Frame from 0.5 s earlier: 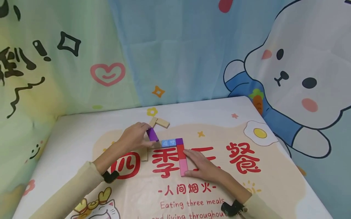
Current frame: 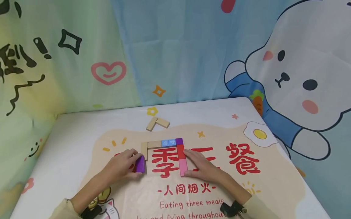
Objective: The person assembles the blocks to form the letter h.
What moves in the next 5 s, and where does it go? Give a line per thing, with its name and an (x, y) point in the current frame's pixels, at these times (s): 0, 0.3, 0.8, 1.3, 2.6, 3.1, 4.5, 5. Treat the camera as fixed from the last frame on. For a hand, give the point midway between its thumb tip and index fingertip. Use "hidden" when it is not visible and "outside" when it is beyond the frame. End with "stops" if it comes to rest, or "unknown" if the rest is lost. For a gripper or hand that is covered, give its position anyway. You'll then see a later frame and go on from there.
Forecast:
purple rectangular block: (140, 164) (142, 171) (144, 171) (144, 170) stops

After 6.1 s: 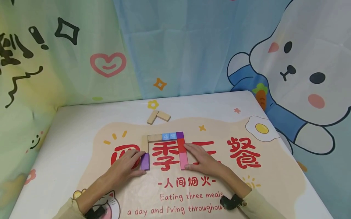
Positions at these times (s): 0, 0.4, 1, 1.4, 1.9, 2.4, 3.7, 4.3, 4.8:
plain wooden block: (152, 117) (152, 117) (152, 117) (152, 117) (152, 117) (152, 117) (149, 117) (144, 125) (145, 127)
left hand: (151, 161) (148, 157) (143, 147) (143, 144) (149, 128) (158, 117) (156, 118) (151, 125) (151, 126)

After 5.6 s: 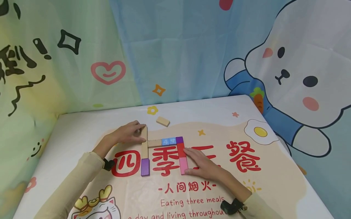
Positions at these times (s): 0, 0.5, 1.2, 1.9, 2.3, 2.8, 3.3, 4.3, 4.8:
left hand: (151, 133) (151, 133) (152, 136) (152, 137) (152, 136) (147, 126) (152, 117) (169, 124) (165, 123)

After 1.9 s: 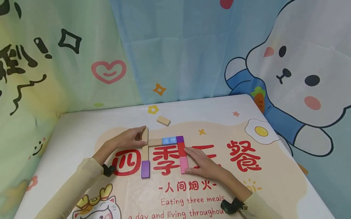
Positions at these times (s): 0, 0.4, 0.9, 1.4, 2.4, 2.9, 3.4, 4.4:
plain wooden block: (163, 121) (163, 121) (163, 121) (163, 121) (165, 121) (162, 118) (144, 118) (144, 121)
left hand: (153, 136) (153, 135) (148, 125) (153, 116) (170, 123) (165, 122) (149, 119) (150, 119)

